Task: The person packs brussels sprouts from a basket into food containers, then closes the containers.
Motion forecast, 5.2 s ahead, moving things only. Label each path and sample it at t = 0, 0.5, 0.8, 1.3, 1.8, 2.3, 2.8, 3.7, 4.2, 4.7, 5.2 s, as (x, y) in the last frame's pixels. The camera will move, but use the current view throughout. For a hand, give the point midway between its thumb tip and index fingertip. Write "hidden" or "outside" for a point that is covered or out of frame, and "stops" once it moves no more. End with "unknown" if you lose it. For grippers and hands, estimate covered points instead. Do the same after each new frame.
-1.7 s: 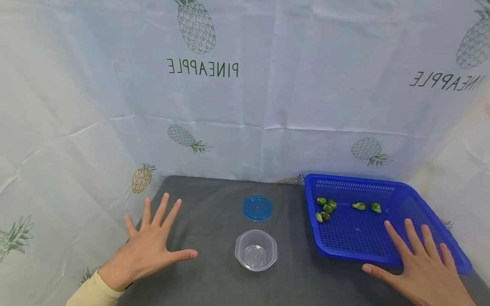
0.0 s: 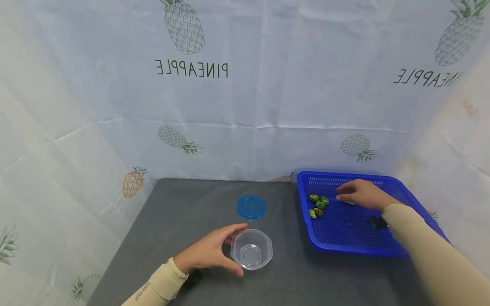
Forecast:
green brussels sprout: (325, 201) (325, 201) (323, 200) (324, 201) (315, 196) (262, 215) (245, 235) (244, 240) (243, 246) stops
left hand: (245, 248) (238, 240) (236, 242) (237, 243) (237, 240) (237, 237) (238, 234) stops
right hand: (339, 197) (332, 200) (326, 201) (327, 201) (315, 196) (262, 218) (242, 239) (241, 245) (240, 245) (243, 240) (292, 211)

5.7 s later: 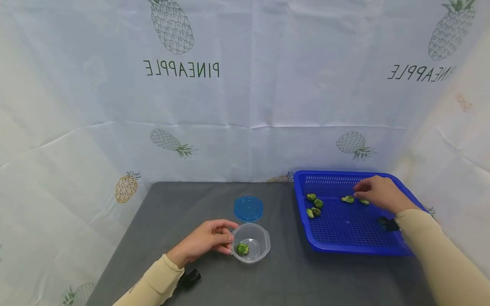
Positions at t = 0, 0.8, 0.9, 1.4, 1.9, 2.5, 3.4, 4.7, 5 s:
green brussels sprout: (364, 201) (364, 200) (364, 200) (363, 200) (345, 198) (287, 202) (246, 243) (247, 256) (251, 255)
right hand: (358, 195) (368, 200) (368, 201) (366, 201) (346, 199) (289, 203) (245, 247) (243, 257) (246, 250)

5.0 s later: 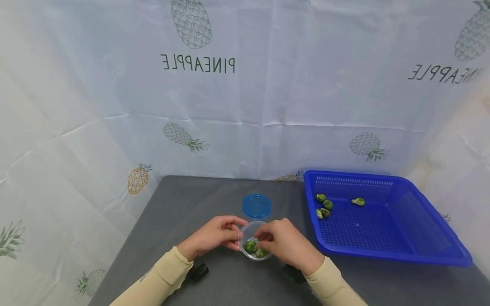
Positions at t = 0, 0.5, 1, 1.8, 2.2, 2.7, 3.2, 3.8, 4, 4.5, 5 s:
brussels sprout with pale stem: (358, 201) (358, 201) (358, 201) (359, 202) (359, 202) (355, 202) (314, 202) (263, 225) (261, 227) (256, 232) (254, 235)
right hand: (255, 246) (299, 216) (359, 196) (365, 203) (366, 203) (360, 202) (317, 203) (263, 227) (260, 231) (255, 237) (253, 238)

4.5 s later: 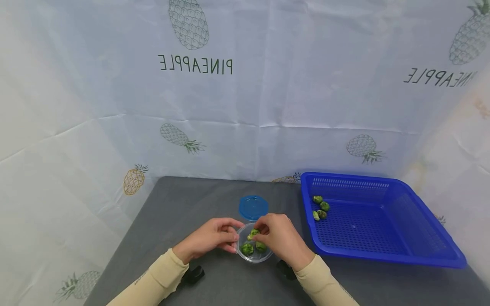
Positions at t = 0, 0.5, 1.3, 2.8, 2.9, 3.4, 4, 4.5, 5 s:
green brussels sprout: (325, 206) (325, 206) (325, 206) (323, 205) (323, 205) (329, 204) (319, 203) (295, 209) (261, 232)
right hand: (252, 239) (250, 240) (280, 219) (326, 205) (326, 206) (331, 205) (321, 203) (296, 210) (262, 233)

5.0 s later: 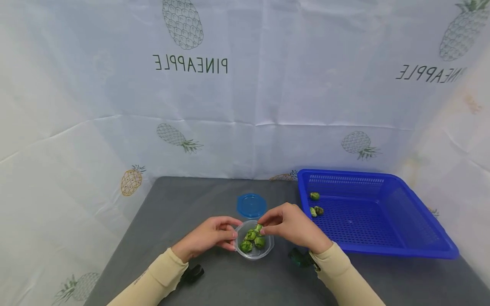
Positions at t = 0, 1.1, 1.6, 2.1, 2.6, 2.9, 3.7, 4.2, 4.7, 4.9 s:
green brussels sprout: (259, 229) (253, 244) (255, 250) stops
right hand: (260, 231) (252, 248) (253, 248) (275, 223) (317, 192) (320, 193) (321, 198) stops

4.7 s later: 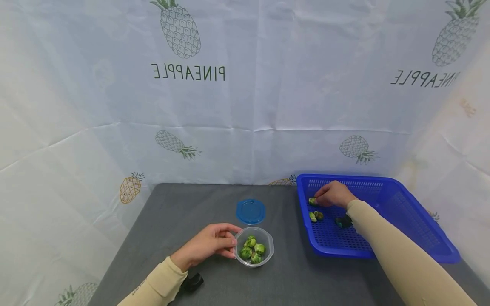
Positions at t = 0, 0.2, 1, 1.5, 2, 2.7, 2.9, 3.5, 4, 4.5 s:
green brussels sprout: (313, 201) (313, 201) (313, 201) (315, 201) (317, 195) (256, 227) (250, 239) (247, 250) (245, 255) (247, 257)
right hand: (317, 203) (317, 204) (317, 204) (318, 202) (320, 195) (258, 230) (252, 241) (247, 254) (247, 255) (274, 235)

